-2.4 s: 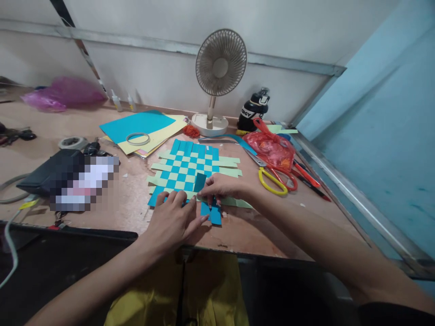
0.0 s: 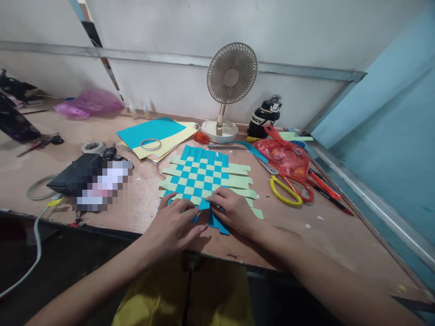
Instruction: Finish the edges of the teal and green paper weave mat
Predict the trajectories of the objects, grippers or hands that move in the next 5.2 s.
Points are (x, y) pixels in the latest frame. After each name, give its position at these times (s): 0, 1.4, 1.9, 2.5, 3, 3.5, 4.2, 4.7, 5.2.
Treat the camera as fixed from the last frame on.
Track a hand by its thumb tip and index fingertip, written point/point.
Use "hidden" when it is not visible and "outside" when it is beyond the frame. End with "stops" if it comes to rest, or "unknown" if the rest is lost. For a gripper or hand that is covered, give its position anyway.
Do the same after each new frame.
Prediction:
teal and green woven paper mat: (202, 184) (202, 184) (202, 184) (202, 184) (202, 184) (203, 184) (201, 174) (197, 167) (205, 169)
left hand: (203, 223)/(201, 215) (210, 246)/(215, 199) (208, 253)/(216, 202) (188, 162)/(183, 151) (178, 158)/(172, 158) (182, 160)/(177, 157) (188, 131)/(183, 131) (183, 123)/(182, 126) (181, 132)/(176, 136)
right hand: (212, 204)/(207, 203) (207, 227)/(207, 220) (214, 213)/(212, 212) (248, 159)/(245, 160) (242, 164)/(243, 167) (241, 165)/(243, 167) unknown

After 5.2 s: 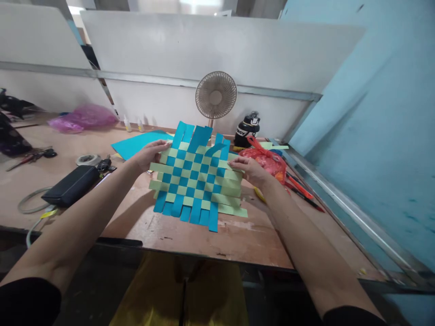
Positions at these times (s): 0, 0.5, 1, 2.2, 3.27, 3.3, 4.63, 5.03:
teal and green woven paper mat: (194, 176) (199, 181) (200, 190) (199, 190) (194, 189) stops
left hand: (173, 144)/(168, 147) (172, 156)/(177, 158) (178, 166)/(178, 163) (185, 178)/(182, 162) (183, 185)/(186, 171) (183, 187)/(187, 173) (172, 210)/(179, 175) unknown
right hand: (229, 165)/(231, 164) (226, 167)/(229, 165) (225, 172)/(229, 174) (224, 164)/(221, 164) (212, 181)/(210, 174) (210, 185)/(207, 175) (215, 216)/(211, 194) (216, 214)/(211, 193)

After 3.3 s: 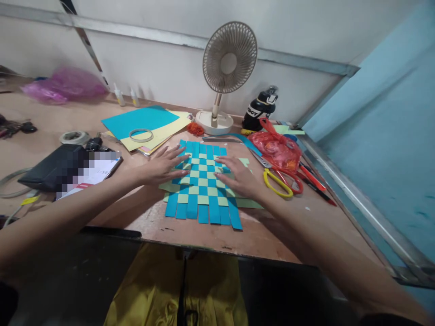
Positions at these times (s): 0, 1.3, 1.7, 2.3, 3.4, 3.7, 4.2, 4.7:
teal and green woven paper mat: (203, 181) (203, 181) (203, 181) (203, 181) (204, 180) (203, 180) (198, 175) (194, 171)
left hand: (186, 174)/(190, 158) (173, 200)/(181, 161) unknown
right hand: (217, 173)/(214, 161) (221, 206)/(217, 182) (222, 205)/(217, 181) (224, 205)/(219, 177) (252, 172)/(250, 176) (252, 173)/(249, 174) (245, 160)/(244, 159) (222, 155)/(229, 155)

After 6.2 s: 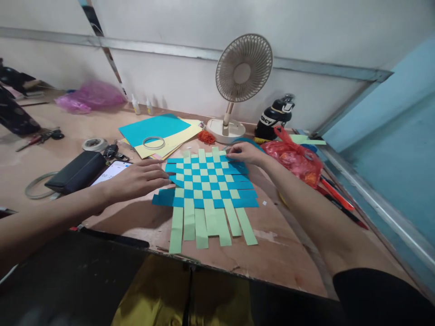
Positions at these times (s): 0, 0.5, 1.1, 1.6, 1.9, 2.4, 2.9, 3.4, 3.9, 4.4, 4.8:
teal and green woven paper mat: (206, 186) (212, 192) (213, 191) (212, 191) (214, 185) (217, 192) (216, 190) (214, 188) (213, 184) (212, 184) (207, 178)
left hand: (162, 183)/(176, 186) (171, 168)/(180, 171) (183, 164)/(187, 167) (188, 162)/(190, 165) (185, 175)/(186, 180) (208, 192)/(215, 193) (210, 183)/(214, 181) (211, 183)/(212, 180) (221, 242)/(229, 216) (203, 222)/(213, 221) (184, 212)/(193, 214)
right hand: (226, 157)/(230, 158) (246, 171)/(249, 173) (248, 175)/(250, 177) (252, 182)/(255, 186) (237, 155)/(237, 155) (220, 161)/(217, 153) (226, 227)/(219, 212) (232, 224)/(226, 216) (249, 160)/(249, 161) (242, 168)/(245, 170) (244, 160)/(245, 162)

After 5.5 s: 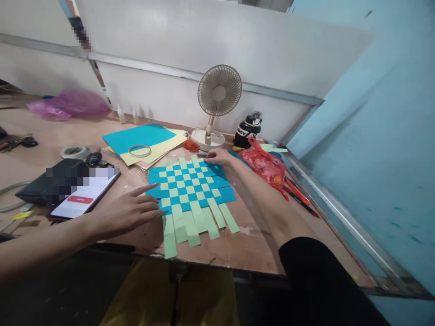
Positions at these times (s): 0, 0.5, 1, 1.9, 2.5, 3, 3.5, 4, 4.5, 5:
teal and green woven paper mat: (188, 189) (192, 194) (198, 200) (198, 198) (201, 197) (204, 196) (195, 199) stops
thin white tape roll: (139, 150) (139, 150) (139, 150) (139, 150) (139, 150) (139, 150) (169, 154) (206, 158) (227, 162) (222, 166)
left hand: (152, 213)/(164, 218) (159, 165)/(166, 170) (166, 230)/(184, 195) (167, 228)/(185, 213) (170, 225)/(186, 216) (176, 196)/(184, 191) unknown
right hand: (204, 162)/(206, 161) (226, 191)/(233, 196) (231, 201)/(245, 214) (225, 213)/(218, 202) (223, 208)/(218, 202) (230, 198)/(225, 194) (258, 177)/(254, 178) (225, 173)/(218, 167) (218, 174)/(210, 170) (217, 180)/(210, 178)

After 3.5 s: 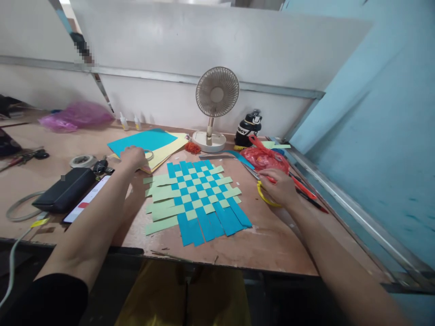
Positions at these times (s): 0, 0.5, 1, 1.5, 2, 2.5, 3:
thin white tape roll: (171, 157) (207, 158) (229, 161) (223, 165) (222, 168) (222, 166) (226, 166)
right hand: (260, 174)/(256, 175) (226, 172)/(219, 167) (220, 173)/(212, 170) (219, 179)/(212, 178) (220, 181)/(210, 179) (218, 181)/(212, 179) (219, 179)/(214, 177)

